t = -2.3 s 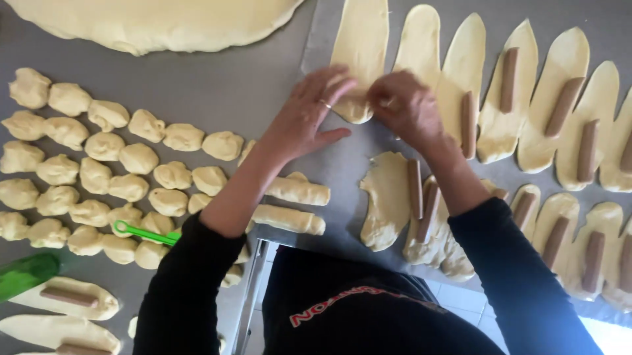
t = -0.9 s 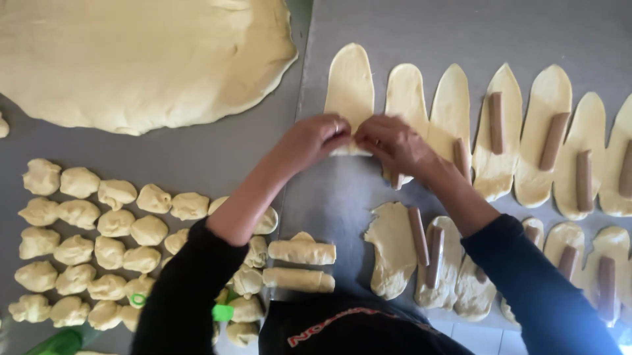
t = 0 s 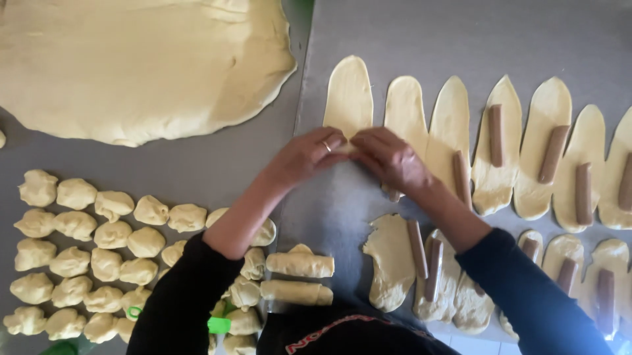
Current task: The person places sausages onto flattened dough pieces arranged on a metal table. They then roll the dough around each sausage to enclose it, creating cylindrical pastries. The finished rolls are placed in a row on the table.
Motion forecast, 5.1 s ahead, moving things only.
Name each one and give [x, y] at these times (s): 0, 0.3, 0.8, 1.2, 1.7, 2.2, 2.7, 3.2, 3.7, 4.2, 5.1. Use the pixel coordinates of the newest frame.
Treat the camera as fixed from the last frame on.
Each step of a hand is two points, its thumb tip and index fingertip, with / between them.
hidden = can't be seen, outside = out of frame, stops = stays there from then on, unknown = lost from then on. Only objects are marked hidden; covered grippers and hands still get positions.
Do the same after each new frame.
long oval dough piece: [349, 106] [348, 101] [350, 99] [351, 99] [350, 82] [348, 77] [357, 58] [303, 223] [307, 241] stops
dough-wrapped sausage roll with flap: [300, 263] [300, 263] [300, 263] [300, 263] [300, 263] [300, 263] [300, 263] [300, 263] [294, 252] [302, 268] [301, 274]
left hand: [348, 154]/[344, 141] [347, 141]/[345, 130] [350, 126]/[349, 102] [348, 117]/[338, 93] [352, 107]/[344, 79] [346, 89]/[335, 62] [343, 73]/[339, 39] [293, 235]/[293, 205] [286, 269]/[284, 248] [289, 285]/[291, 256] [355, 315]/[363, 295]
right hand: [353, 150]/[351, 138] [360, 138]/[353, 132] [362, 120]/[358, 101] [366, 105]/[366, 95] [364, 94]/[363, 81] [362, 80]/[364, 75] [366, 68]/[362, 43] [318, 234]/[313, 209] [319, 266]/[308, 258] [311, 278]/[301, 262] [393, 271]/[405, 247]

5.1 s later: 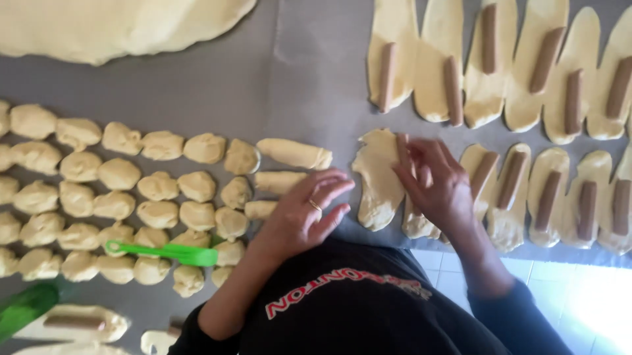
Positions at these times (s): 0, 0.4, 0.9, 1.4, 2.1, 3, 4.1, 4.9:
ragged-edged dough piece: [379, 178] [379, 178] [380, 173] [379, 168] [389, 169] [384, 149] [343, 122] [313, 122]
pink sausage: [405, 160] [395, 190] [377, 213] hidden hidden hidden hidden hidden
pink sausage: [386, 77] [386, 77] [386, 77] [386, 77] [386, 77] [386, 77] [386, 77] [407, 87]
left hand: [346, 207]/[353, 183] [369, 219]/[377, 188] [373, 211]/[365, 208] [374, 207]/[378, 201] [387, 175]/[380, 158] [373, 169]/[377, 146] [318, 134]/[327, 109] [371, 108]/[380, 64]
right hand: [384, 174]/[397, 147] [405, 205]/[414, 195] [386, 217]/[393, 213] [392, 210]/[394, 211] [405, 174]/[417, 175] [396, 161]/[396, 150] [355, 135]/[348, 105] [416, 92]/[429, 74]

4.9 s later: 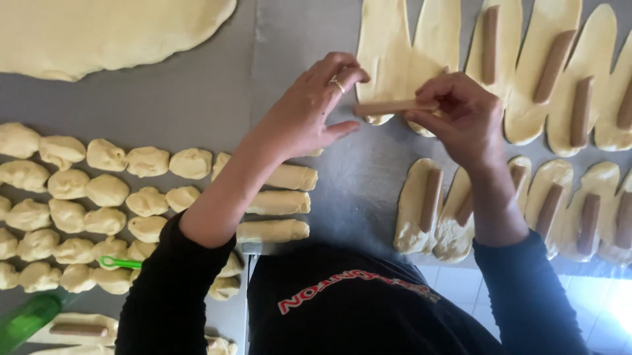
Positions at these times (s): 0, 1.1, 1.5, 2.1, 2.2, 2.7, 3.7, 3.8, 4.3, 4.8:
long oval dough piece: [383, 57] [384, 38] [384, 31] [381, 24] [385, 21] [383, 4] outside outside [292, 107] [292, 107]
left hand: [355, 132]/[363, 88] [379, 54]/[368, 47] [384, 49]/[371, 40] [392, 61]/[392, 29] [395, 32]/[385, 23] [383, 22]/outside outside outside [286, 128]/[279, 81] [394, 258]/[412, 228]
right hand: [403, 116]/[417, 98] [404, 60]/[413, 55] [405, 51]/[418, 49] [397, 61]/[403, 39] [404, 35]/[405, 28] [402, 16]/outside outside outside [356, 144]/[347, 94] [427, 229]/[446, 209]

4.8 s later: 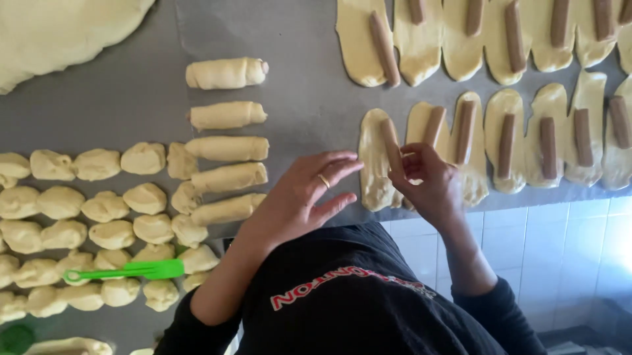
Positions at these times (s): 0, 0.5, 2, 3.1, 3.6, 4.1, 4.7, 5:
short oval dough piece: [379, 160] [380, 159] [379, 152] [389, 136] [382, 128] [314, 166] [331, 171] [334, 164]
pink sausage: [392, 150] [387, 197] hidden hidden hidden hidden hidden hidden
left hand: [352, 199]/[362, 162] [385, 219]/[383, 198] [384, 192]/[380, 180] [397, 156]/[397, 128] [384, 145]/[368, 123] [337, 202]/[322, 174] [334, 190]/[324, 177] [325, 193]/[315, 172]
right hand: [391, 177]/[405, 152] [404, 207]/[403, 199] [391, 191]/[392, 185] [402, 150]/[403, 138] [404, 146]/[415, 127] [402, 156]/[414, 132] [362, 176]/[361, 166] [354, 183]/[359, 154]

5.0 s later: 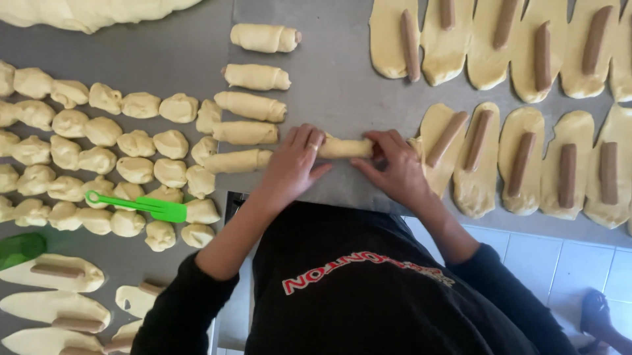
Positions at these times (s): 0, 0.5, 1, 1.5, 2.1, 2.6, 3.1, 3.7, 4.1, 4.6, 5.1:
short oval dough piece: [345, 148] [353, 160] [341, 146] [354, 178] [331, 165] [308, 176] [317, 181] stops
long pointed dough piece: [394, 25] [394, 25] [394, 25] [394, 25] [394, 25] [394, 25] [394, 25] [397, 15] [396, 8] [396, 2] outside
dough-wrapped sausage roll: [238, 161] [238, 161] [238, 161] [238, 161] [245, 165] [251, 176] [285, 117] stops
pink sausage: [410, 46] [410, 46] [410, 46] [410, 46] [410, 46] [410, 46] [411, 47] [401, 62] [396, 50] hidden hidden
left hand: [329, 167]/[323, 142] [343, 197]/[337, 154] [264, 157]/[240, 129] [335, 214]/[326, 176] [267, 174]/[247, 147] [271, 182]/[264, 169] [273, 123]/[275, 97] [394, 81]/[390, 59] [386, 17]/outside [394, 41]/[394, 18] outside
right hand: [358, 160]/[368, 134] [359, 184]/[363, 151] [346, 161]/[350, 112] [329, 212]/[326, 182] [330, 181]/[321, 154] [303, 199]/[290, 170] [403, 75]/[421, 53] [407, 75]/[412, 56] [419, 28]/[431, 11] [411, 30]/[414, 16] outside

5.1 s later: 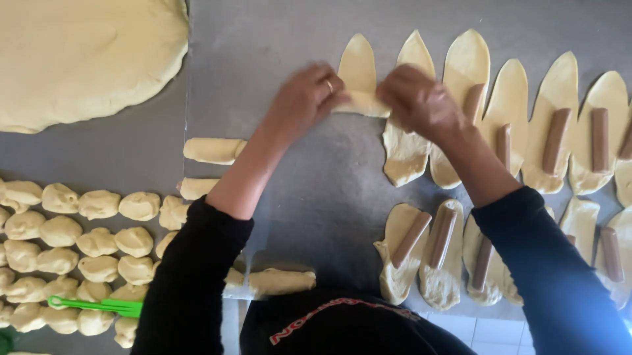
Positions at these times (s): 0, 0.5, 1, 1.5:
long pointed dough piece: [359, 87] [362, 72] [368, 67] [368, 48]
left hand: [350, 99]/[337, 89] [355, 99]/[355, 71] [360, 89]/[354, 53] [360, 59]/[353, 10]
right hand: [378, 93]/[381, 91] [379, 82]/[375, 76] [375, 71]/[374, 53] [378, 49]/[378, 25]

